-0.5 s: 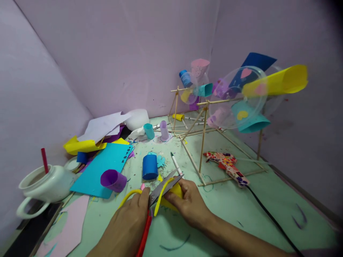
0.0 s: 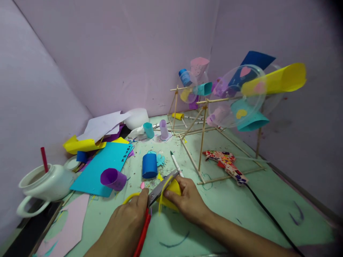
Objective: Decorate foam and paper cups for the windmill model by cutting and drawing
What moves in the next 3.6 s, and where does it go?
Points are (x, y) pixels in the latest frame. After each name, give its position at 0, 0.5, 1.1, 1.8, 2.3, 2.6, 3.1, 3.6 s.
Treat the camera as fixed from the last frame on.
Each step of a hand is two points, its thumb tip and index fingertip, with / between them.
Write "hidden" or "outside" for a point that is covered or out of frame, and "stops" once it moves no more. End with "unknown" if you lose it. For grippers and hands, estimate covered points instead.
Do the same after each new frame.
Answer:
scissors with red and yellow handles: (151, 198) (121, 188) (94, 178) stops
yellow paper cup: (171, 194) (170, 185) (170, 177) (163, 186) (166, 181) (166, 183) (165, 185) (129, 169)
right hand: (161, 194)/(161, 188) (167, 184)/(169, 181) (170, 173)/(170, 170) (160, 211)/(160, 168) (165, 189)/(164, 174) (163, 194)/(163, 173) (170, 195)/(161, 200) (143, 157)/(156, 150)

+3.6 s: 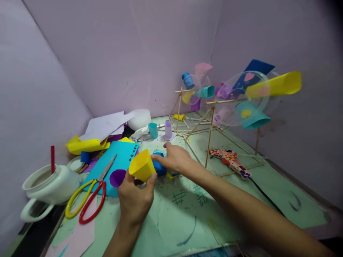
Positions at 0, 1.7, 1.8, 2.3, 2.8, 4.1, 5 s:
yellow paper cup: (143, 166) (163, 191) (165, 191) (146, 191) (164, 207) (161, 206) (159, 180)
dark blue paper cup: (159, 164) (191, 184) (194, 186) (227, 184) (191, 199) (177, 148) (177, 148)
left hand: (154, 171)/(143, 170) (174, 205)/(163, 186) (175, 206)/(166, 187) (161, 201)/(152, 194) (170, 216)/(164, 202) (171, 225)/(159, 194) (170, 191)/(166, 182)
right hand: (154, 155)/(164, 149) (186, 201)/(183, 176) (188, 201)/(186, 177) (213, 198)/(216, 177) (187, 220)/(183, 187) (199, 221)/(187, 179) (166, 170)/(165, 152)

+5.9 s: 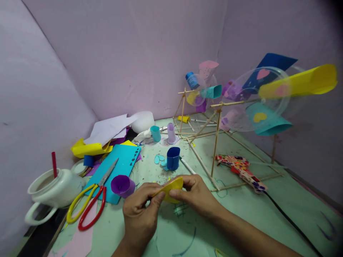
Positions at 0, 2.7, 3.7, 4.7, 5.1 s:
scissors with red and yellow handles: (101, 183) (163, 200) (164, 200) (169, 199) (168, 198)
yellow paper cup: (171, 191) (199, 189) (201, 189) (198, 193) (198, 193)
left hand: (164, 191)/(168, 197) (154, 207)/(162, 183) (152, 206)/(164, 187) (153, 205)/(165, 188) (154, 204)/(164, 185)
right hand: (167, 194)/(165, 189) (194, 187)/(194, 188) (194, 188)/(193, 189) (190, 190)/(189, 194) (191, 191)/(189, 194)

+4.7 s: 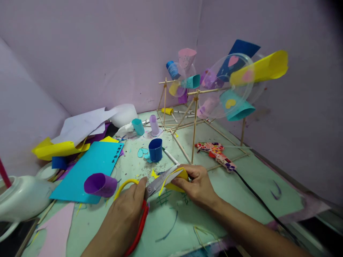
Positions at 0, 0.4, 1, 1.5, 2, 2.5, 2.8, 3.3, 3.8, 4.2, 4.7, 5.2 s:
scissors with red and yellow handles: (150, 190) (150, 189) (153, 190) (153, 193) (112, 192) (70, 191) stops
yellow paper cup: (177, 180) (178, 180) (173, 183) (173, 187) (172, 177) (166, 178) (158, 181) (161, 187) (160, 189) (159, 184) (152, 190) (133, 174)
purple paper cup: (101, 185) (101, 185) (101, 185) (101, 185) (103, 173) (105, 165) stops
right hand: (170, 178)/(170, 182) (171, 179)/(170, 182) (173, 180)/(168, 185) (174, 181)/(169, 187) (170, 173)/(169, 172) (168, 177)/(165, 171) (161, 182)/(155, 165) (158, 210)/(154, 163) (160, 190)/(161, 184) (164, 191)/(164, 168) (157, 201)/(155, 202) (149, 156)/(156, 132)

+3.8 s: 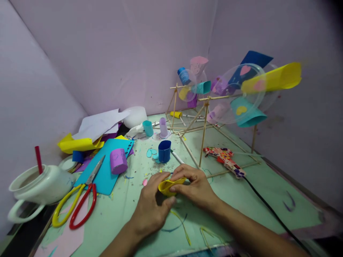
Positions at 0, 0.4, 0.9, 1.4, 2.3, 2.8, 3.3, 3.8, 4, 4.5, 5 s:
yellow paper cup: (169, 187) (167, 183) (162, 187) (143, 171) (152, 191) (148, 171) (136, 145) (123, 146) stops
dark blue paper cup: (165, 151) (165, 151) (165, 151) (164, 151) (173, 188) (171, 168) (145, 140) (136, 139) (136, 139) (136, 139) hidden
teal paper cup: (148, 128) (148, 128) (148, 128) (148, 128) (148, 128) (148, 128) (148, 128) (148, 128) (148, 128) (144, 130) (172, 191)
left hand: (173, 195)/(172, 176) (167, 195)/(168, 181) (171, 198)/(170, 187) (146, 182)/(144, 170) (162, 202)/(159, 191) (158, 180)/(151, 172) (139, 153)/(127, 140) (139, 160)/(138, 147) (137, 156)/(136, 145) (137, 159)/(137, 147) (146, 133)/(141, 129)
right hand: (169, 188)/(170, 182) (174, 189)/(174, 167) (166, 198)/(165, 199) (159, 156)/(166, 134) (169, 206)/(167, 184) (165, 182)/(171, 163) (142, 144)/(145, 143) (156, 134)/(154, 135) (162, 123)/(161, 122) (141, 128)/(142, 126) (179, 187)/(178, 201)

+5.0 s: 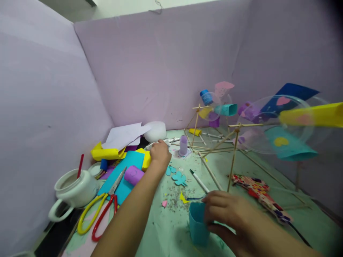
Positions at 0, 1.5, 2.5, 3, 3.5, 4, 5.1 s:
yellow paper cup: (146, 160) (146, 160) (163, 162) (177, 215) (175, 216) stops
dark blue paper cup: hidden (175, 218) (173, 163) (173, 163) (173, 163) (173, 163) (171, 160)
teal paper cup: (198, 223) (196, 212) (199, 211) (195, 214) (191, 212) (189, 212) (190, 215)
left hand: (167, 149)/(162, 145) (182, 232)/(175, 211) (165, 166)/(158, 158) (183, 234)/(176, 214) (184, 232)/(177, 218) (184, 230)/(175, 218) (176, 163)/(169, 153)
right hand: (210, 221)/(210, 238) (194, 235)/(192, 213) (196, 229)/(198, 209) (193, 240)/(190, 211) (190, 238)/(191, 213) (190, 238)/(192, 215) (193, 238)/(192, 220)

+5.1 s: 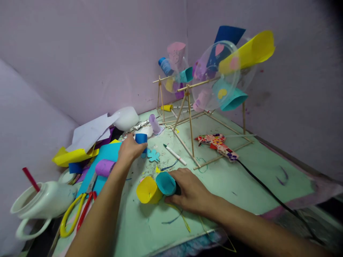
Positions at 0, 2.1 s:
yellow paper cup: (149, 191) (131, 142)
teal paper cup: (166, 183) (139, 139)
right hand: (167, 200)/(165, 187) (138, 140)/(140, 137)

